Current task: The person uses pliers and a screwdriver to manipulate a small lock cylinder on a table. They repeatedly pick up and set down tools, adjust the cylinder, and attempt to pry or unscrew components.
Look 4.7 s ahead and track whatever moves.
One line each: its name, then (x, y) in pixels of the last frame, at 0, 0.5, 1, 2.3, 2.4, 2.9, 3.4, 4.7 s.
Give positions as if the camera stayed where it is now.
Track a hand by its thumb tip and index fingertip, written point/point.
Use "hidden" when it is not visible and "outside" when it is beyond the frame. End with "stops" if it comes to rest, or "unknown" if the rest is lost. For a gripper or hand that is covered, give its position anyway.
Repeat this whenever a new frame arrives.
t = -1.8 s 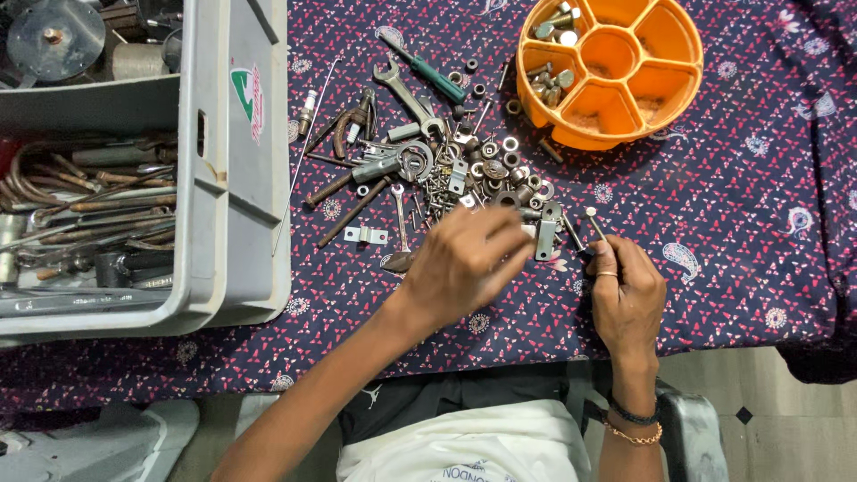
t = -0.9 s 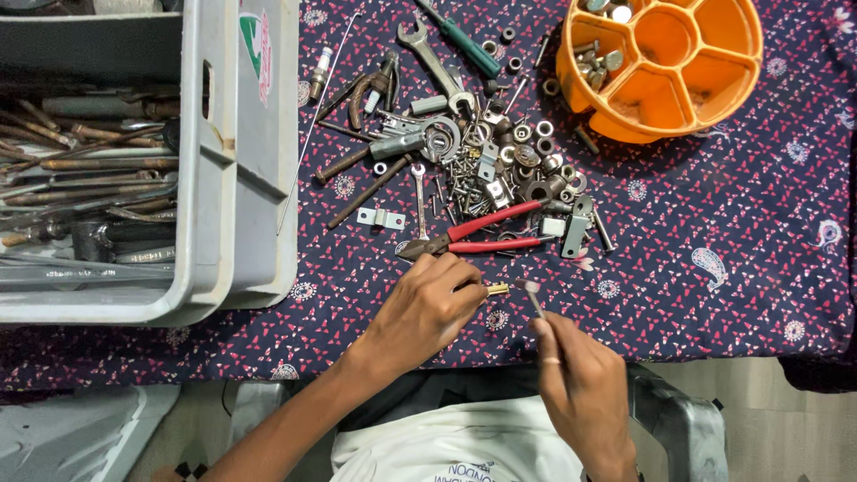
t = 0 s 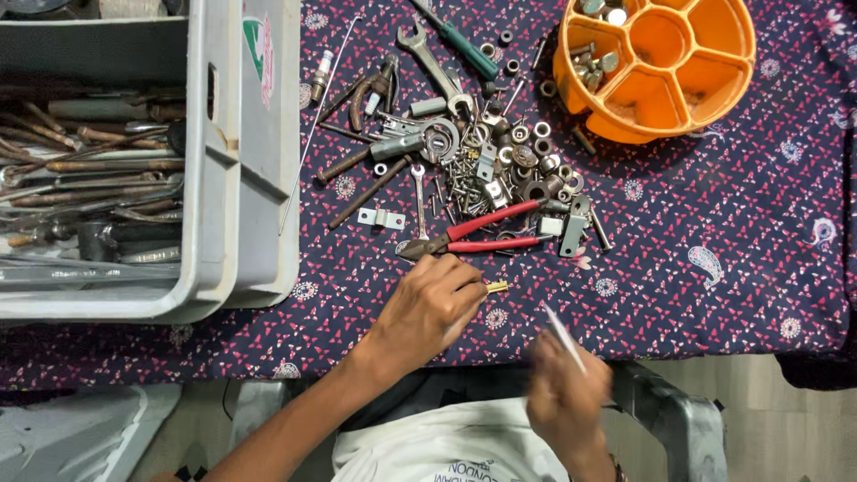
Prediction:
long screw with cylindrical metal end: (562, 335) (530, 300) (533, 301) (504, 300) (509, 303) (519, 294) (504, 303) (502, 314)
left hand: (479, 305)/(481, 291) (481, 307)/(485, 295) (471, 311)/(509, 291) (484, 291)/(476, 284) (487, 289)/(478, 282) (484, 291)/(476, 284) (491, 306)/(504, 287) (483, 315)/(503, 299)
right hand: (538, 341)/(534, 342) (531, 327)/(533, 342) (539, 330)/(532, 342) (517, 328)/(521, 335) (525, 330)/(523, 334) (529, 328)/(524, 335) (517, 333)/(508, 338) (510, 330)/(494, 333)

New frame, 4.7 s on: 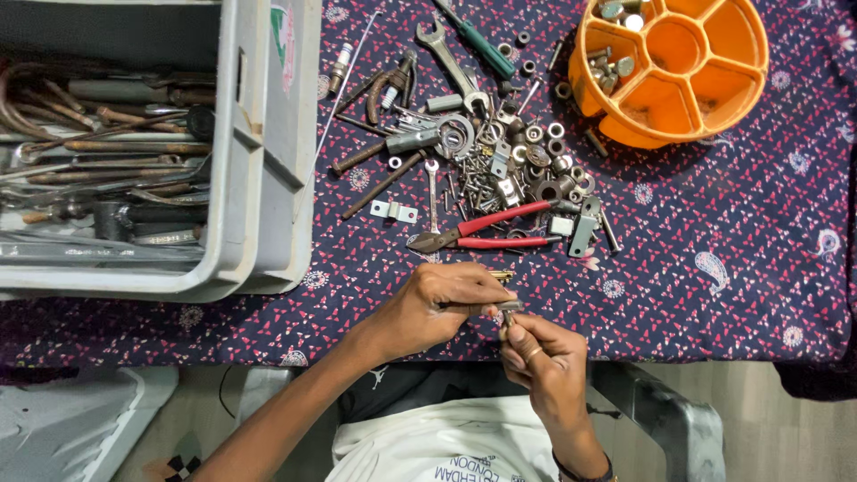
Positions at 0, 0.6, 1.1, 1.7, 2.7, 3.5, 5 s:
long screw with cylindrical metal end: (509, 312) (239, 319) outside outside outside outside hidden
red screwdriver T-handle: hidden outside outside outside outside outside (507, 239)
long steel screwdriver shaft: hidden hidden hidden hidden outside outside (558, 170)
left hand: (491, 310)/(512, 295) (262, 333)/(262, 305) outside outside outside outside (469, 256)/(479, 216)
right hand: (514, 328)/(498, 331) (341, 315)/(338, 287) (108, 120)/(101, 109) (9, 161)/(16, 160) (23, 113)/(47, 86) outside (533, 241)/(531, 221)

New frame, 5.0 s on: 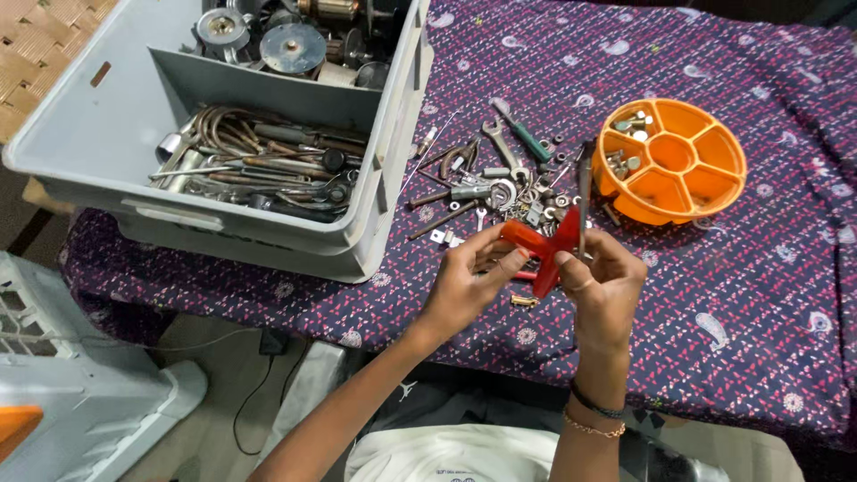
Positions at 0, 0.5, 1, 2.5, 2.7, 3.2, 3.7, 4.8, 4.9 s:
long screw with cylindrical metal end: hidden hidden hidden (444, 326) (444, 326) (455, 309) (465, 295) (496, 279) (495, 277)
red screwdriver T-handle: (546, 249) (540, 201) (543, 258) (585, 231) (649, 211) (695, 187) (748, 167) (802, 90) (801, 86)
long steel screwdriver shaft: (584, 208) (637, 198) (664, 274) (529, 299) (553, 296) (567, 289) (578, 283) (550, 239) (549, 238)
left hand: (520, 255)/(528, 235) (524, 204)/(532, 188) (525, 279)/(537, 243) (620, 266)/(633, 201) (688, 255)/(699, 195) (676, 233)/(700, 189) (438, 323)/(462, 323) (488, 286)/(501, 267) (488, 286)/(502, 267)
right hand: (564, 254)/(564, 243) (620, 245)/(602, 231) (823, 301)/(842, 290) (537, 300)/(502, 327) (597, 302)/(587, 293) (663, 197)/(758, 145) (716, 180)/(777, 145) (733, 127)/(678, 121) (723, 122)/(669, 113)

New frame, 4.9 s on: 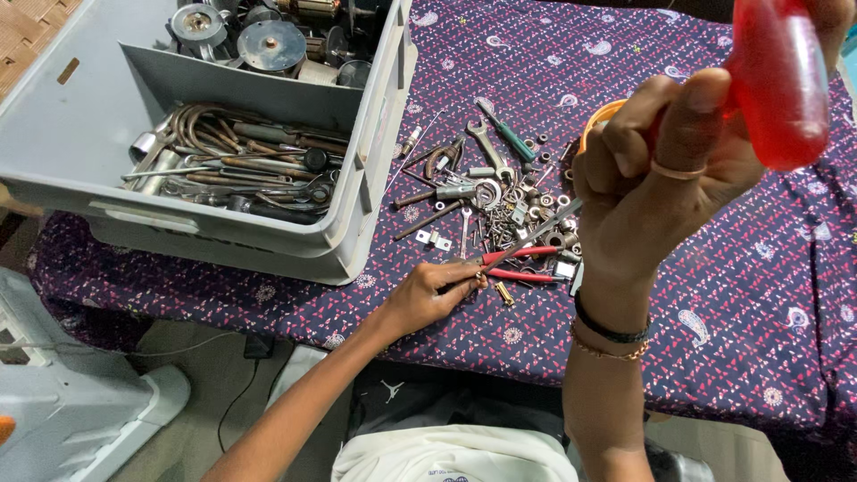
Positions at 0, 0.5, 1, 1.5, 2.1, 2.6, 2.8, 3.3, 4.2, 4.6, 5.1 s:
long screw with cylindrical metal end: (481, 278) (481, 280) (481, 282) (482, 316) (481, 326) (479, 318) (479, 310) (472, 278) stops
red screwdriver T-handle: (779, 78) (768, 94) (751, 84) (574, 140) (683, 162) (736, 29) (745, 23) (740, 35) (748, 93) (720, 91) (718, 94)
long steel screwdriver shaft: (533, 236) (527, 240) (524, 238) (529, 243) (575, 219) (612, 141) (616, 143) (602, 148) (547, 228) (540, 233) (530, 238)
left hand: (474, 287)/(487, 268) (473, 288)/(487, 269) (471, 290)/(486, 267) (462, 317)/(482, 310) (463, 322)/(480, 319) (454, 314)/(479, 307) (458, 303)/(479, 296) (464, 284)/(472, 276) (473, 288)/(471, 271) (472, 289)/(471, 274) (473, 290)/(471, 278)
right hand: (704, 114)/(650, 106) (684, 134)/(701, 84) (673, 124)/(715, 51) (594, 111)/(633, 64) (656, 144)/(688, 113) (680, 62)/outside (685, 56)/outside (685, 58)/(779, 2) (791, 84)/(732, 105) (765, 93)/(760, 69) (710, 97)/(658, 78)

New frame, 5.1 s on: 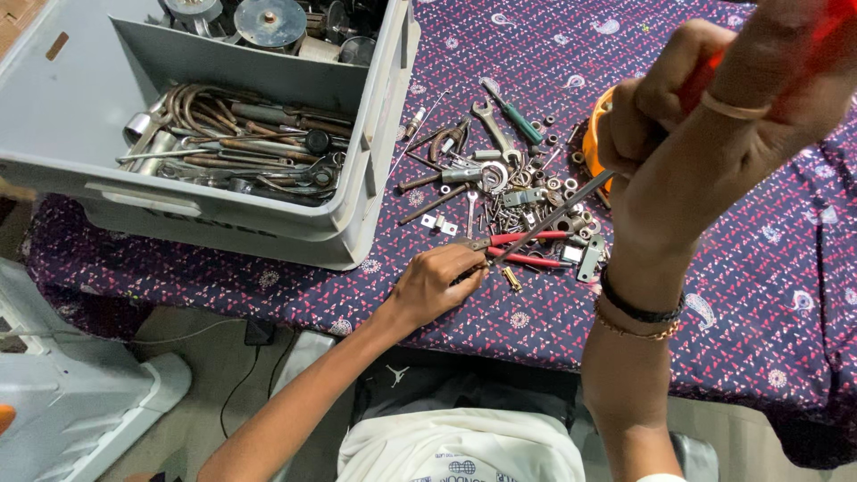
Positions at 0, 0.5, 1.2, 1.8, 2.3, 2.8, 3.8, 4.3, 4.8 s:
red screwdriver T-handle: (763, 60) (799, 93) (811, 57) (806, 47) (843, 25) outside (752, 95) (853, 57) (831, 47)
long steel screwdriver shaft: (556, 216) (571, 226) (556, 215) (552, 212) (559, 216) (558, 212) (539, 222) (558, 222) (550, 220)
right hand: (757, 62)/(697, 46) (794, 85)/(701, 108) (778, 55)/(667, 116) (748, 42)/(662, 107) (777, 39)/(760, 8) (780, 20)/(717, 26) (695, 83)/(750, 23) (786, 60)/(697, 106) (775, 38)/(680, 95)

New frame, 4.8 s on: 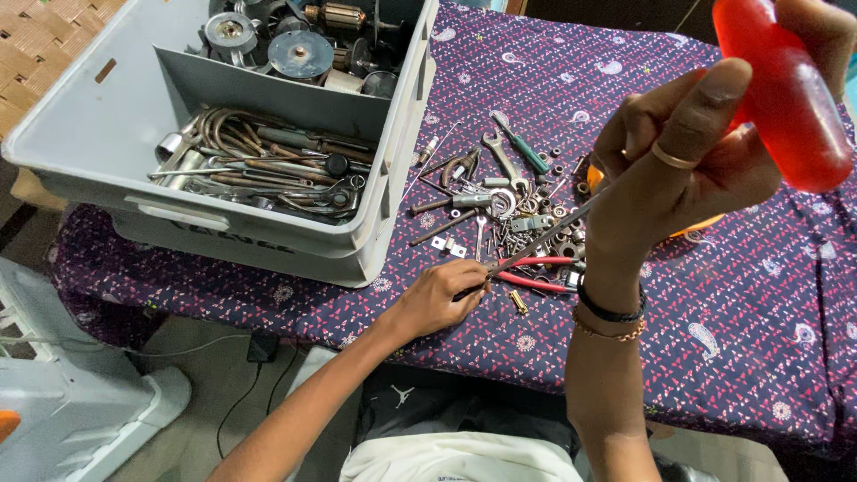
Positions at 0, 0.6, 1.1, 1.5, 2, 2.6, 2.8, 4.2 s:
long screw with cylindrical metal end: (487, 283) (492, 283) (486, 290) (484, 292) (470, 299) (470, 297) (468, 297) (487, 294)
red screwdriver T-handle: (783, 91) (724, 82) (752, 90) (726, 79) (702, 80) (716, 82) (701, 83) (739, 473)
long steel screwdriver shaft: (546, 236) (539, 237) (551, 250) (539, 242) (524, 246) (522, 247) (523, 245) (583, 382)
right hand: (734, 83)/(661, 127) (662, 96)/(729, 49) (693, 96)/(754, 40) (666, 75)/(758, 37) (644, 76)/(701, 34) (661, 62)/(729, 25) (640, 79)/(716, 23) outside/(692, 439)

